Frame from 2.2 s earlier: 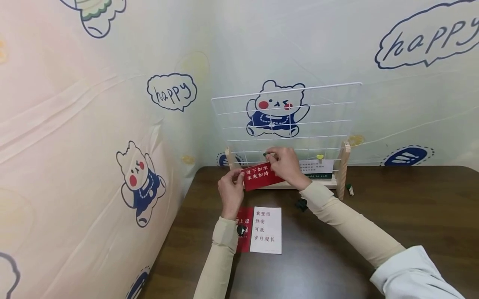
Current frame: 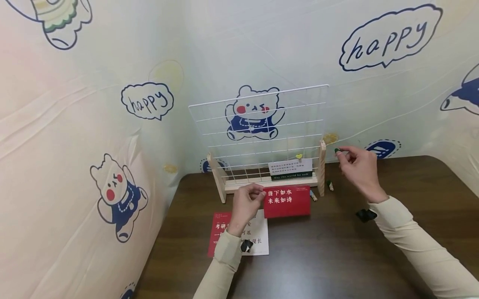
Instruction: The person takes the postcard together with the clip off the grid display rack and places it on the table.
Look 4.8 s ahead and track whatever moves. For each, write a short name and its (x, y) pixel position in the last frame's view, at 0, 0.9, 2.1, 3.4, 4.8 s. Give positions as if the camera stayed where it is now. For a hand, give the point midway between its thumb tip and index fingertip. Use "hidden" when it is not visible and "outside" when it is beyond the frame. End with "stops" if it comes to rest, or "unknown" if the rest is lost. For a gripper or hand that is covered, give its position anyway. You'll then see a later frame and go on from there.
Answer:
red postcard with two lines of white text: (287, 202) (292, 208) (292, 213) stops
wooden clip with green decoration: (338, 152) (341, 170) (339, 180) (335, 183) (336, 183)
left hand: (258, 192) (264, 199) (264, 203) (262, 203) (260, 198)
right hand: (331, 151) (335, 166) (332, 176) (330, 180) (329, 181)

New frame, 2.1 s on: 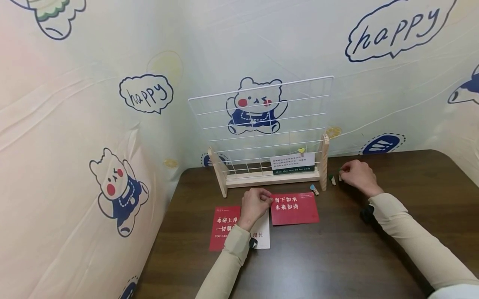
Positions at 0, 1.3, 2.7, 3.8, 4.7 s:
left hand: (265, 198) (264, 198) (261, 193) (262, 179) (262, 167)
right hand: (334, 171) (332, 175) (331, 176) (321, 175) (301, 158)

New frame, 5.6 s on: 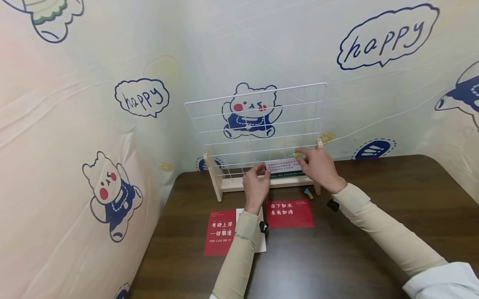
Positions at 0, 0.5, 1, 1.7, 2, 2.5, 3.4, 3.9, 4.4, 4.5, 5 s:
white postcard with green stripe: (285, 169) (285, 169) (285, 168) (285, 170) (286, 170) (286, 170) (291, 172) (294, 173) (300, 181) (299, 183) (298, 193)
wooden clip with yellow heart: (296, 155) (296, 154) (296, 154) (297, 155) (297, 155) (298, 152) (315, 147) (332, 146) (342, 157) (342, 159) (344, 167)
left hand: (260, 167) (262, 167) (260, 167) (260, 167) (260, 167) (259, 167) (262, 168) (265, 170) (271, 177) (271, 178) (269, 186)
right hand: (289, 155) (288, 154) (288, 154) (289, 154) (290, 153) (291, 151) (308, 146) (326, 144) (335, 156) (337, 158) (339, 166)

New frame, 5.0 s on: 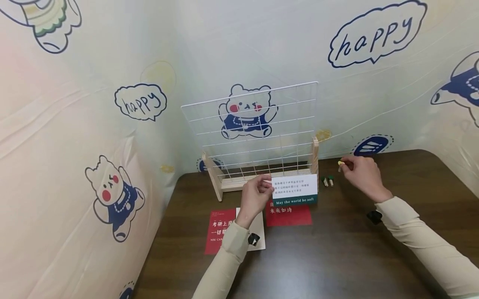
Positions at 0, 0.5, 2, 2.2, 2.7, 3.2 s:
white postcard with green stripe: (294, 191) (293, 204) (293, 237) (295, 241) stops
wooden clip with yellow heart: (341, 164) (339, 171) (336, 175) stops
left hand: (266, 184) (266, 196) (263, 227) (265, 230) (263, 229) (262, 225)
right hand: (335, 163) (334, 170) (330, 174) stops

